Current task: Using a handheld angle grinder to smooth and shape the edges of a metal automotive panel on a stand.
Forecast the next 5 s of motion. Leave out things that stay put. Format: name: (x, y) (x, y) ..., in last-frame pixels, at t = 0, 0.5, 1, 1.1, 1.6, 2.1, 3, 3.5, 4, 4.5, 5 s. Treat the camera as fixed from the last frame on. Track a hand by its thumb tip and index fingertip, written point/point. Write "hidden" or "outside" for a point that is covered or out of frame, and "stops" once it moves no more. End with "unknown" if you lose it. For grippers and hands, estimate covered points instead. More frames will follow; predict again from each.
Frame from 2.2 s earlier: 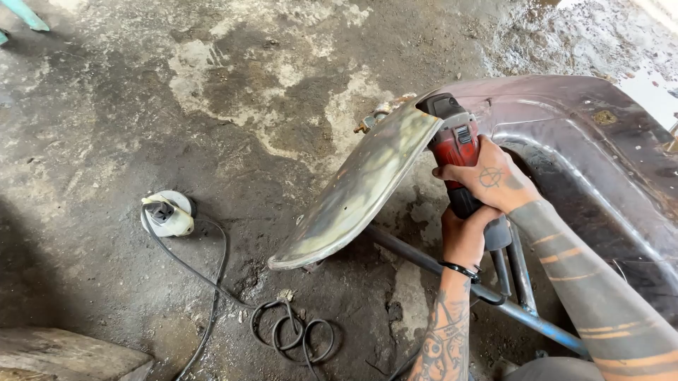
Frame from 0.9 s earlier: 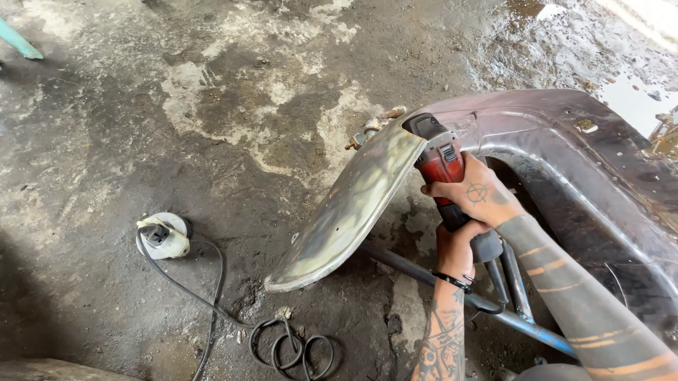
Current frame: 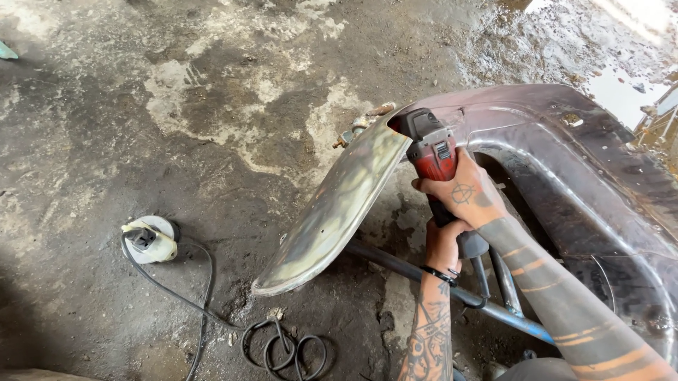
red and black angle grinder: (436, 171) (446, 168) (447, 168) (441, 168) (447, 166) (446, 167) (450, 164) (442, 167) (432, 173) stops

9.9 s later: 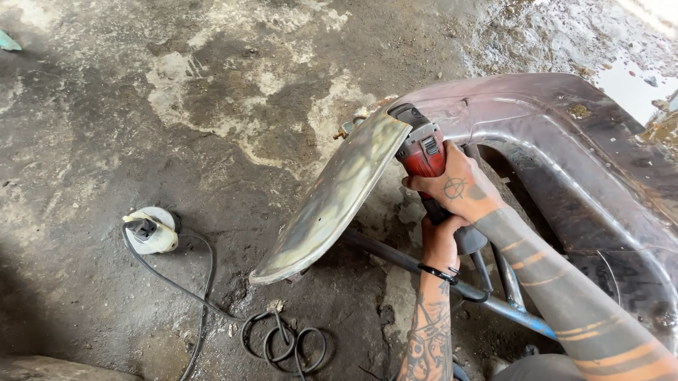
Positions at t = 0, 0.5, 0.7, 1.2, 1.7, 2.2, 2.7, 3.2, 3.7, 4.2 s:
red and black angle grinder: (428, 166) (429, 165) (426, 166) (445, 156) (448, 156) (449, 162) (442, 160) (439, 162) (445, 159) (452, 155)
left hand: (471, 215)/(462, 202) (470, 216)/(464, 203) (469, 218)/(462, 205) (475, 212)/(472, 203) (479, 212)/(475, 204) (478, 218)/(473, 208) (477, 216)/(472, 205) (476, 216)/(472, 206) (480, 213)/(477, 204) (486, 212)/(479, 201)
right hand: (401, 183)/(429, 157) (407, 181)/(432, 158) (402, 183)/(429, 158) (417, 170)/(448, 154) (417, 166)/(455, 151) (424, 174)/(460, 156) (415, 174)/(451, 153) (416, 176)/(449, 157) (423, 171)/(452, 155) (423, 171)/(455, 154)

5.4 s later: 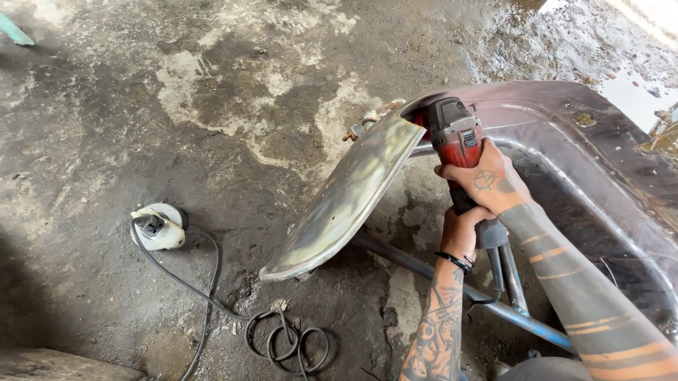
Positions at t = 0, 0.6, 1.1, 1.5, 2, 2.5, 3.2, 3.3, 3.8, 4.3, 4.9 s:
red and black angle grinder: (462, 158) (449, 163) (447, 164) (455, 161) (450, 161) (445, 162) (443, 164) (441, 165) (438, 168) (499, 188) (539, 214)
left hand: (494, 214)/(488, 203) (485, 216)/(479, 205) (483, 216)/(477, 205) (487, 216)/(482, 205) (484, 216)/(479, 206) (481, 216)/(474, 205) (478, 219)/(471, 208) (479, 218)/(471, 208) (474, 223)/(467, 212) (553, 242)/(545, 237) (556, 277)/(546, 264)
right hand: (435, 173)/(465, 157) (425, 175)/(453, 161) (423, 176)/(451, 160) (429, 176)/(462, 159) (425, 177)/(454, 159) (422, 178)/(451, 160) (417, 177)/(443, 160) (414, 178)/(441, 160) (411, 179)/(438, 161) (468, 191)/(504, 184) (534, 221)/(517, 213)

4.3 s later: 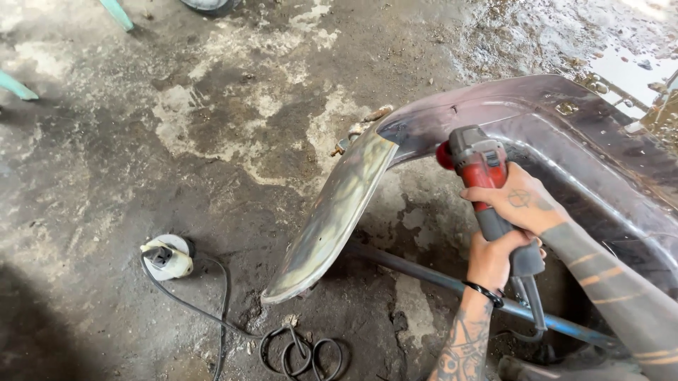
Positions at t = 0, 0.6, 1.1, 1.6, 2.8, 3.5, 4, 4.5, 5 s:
red and black angle grinder: (485, 188) (529, 208) (548, 196) (555, 174) (467, 158) (464, 156) (464, 162) (454, 164) (450, 161)
left hand: (542, 236)/(535, 231) (553, 269)/(543, 257) (588, 257)/(563, 253) (621, 246)/(542, 229) (490, 210)/(465, 191) (488, 211)/(465, 197) (485, 223)/(461, 209) (479, 217)/(455, 207) (473, 214)/(452, 203)
right hand: (455, 195)/(490, 183) (522, 217)/(508, 210) (530, 200)/(525, 194) (535, 175)/(525, 178) (447, 170)/(458, 171) (441, 166)/(452, 167) (443, 173)/(456, 173) (435, 177)/(447, 171) (430, 176)/(442, 168)

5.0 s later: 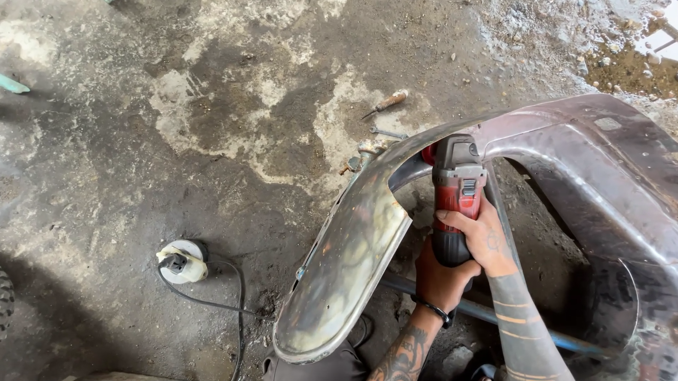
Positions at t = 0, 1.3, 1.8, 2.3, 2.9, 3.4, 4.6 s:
red and black angle grinder: (457, 199) (470, 198) (468, 197) (471, 198) (466, 204) (457, 201) (442, 209)
left hand: (475, 266)/(456, 243) (486, 266)/(464, 243) (485, 267)/(463, 243) (489, 266)/(467, 244) (487, 266)/(466, 245) (484, 264)/(465, 235) (484, 268)/(454, 229)
right hand: (434, 216)/(449, 202) (450, 208)/(462, 204) (447, 211)/(459, 204) (451, 212)/(464, 207) (448, 219)/(457, 206) (440, 215)/(447, 207) (427, 224)/(443, 216)

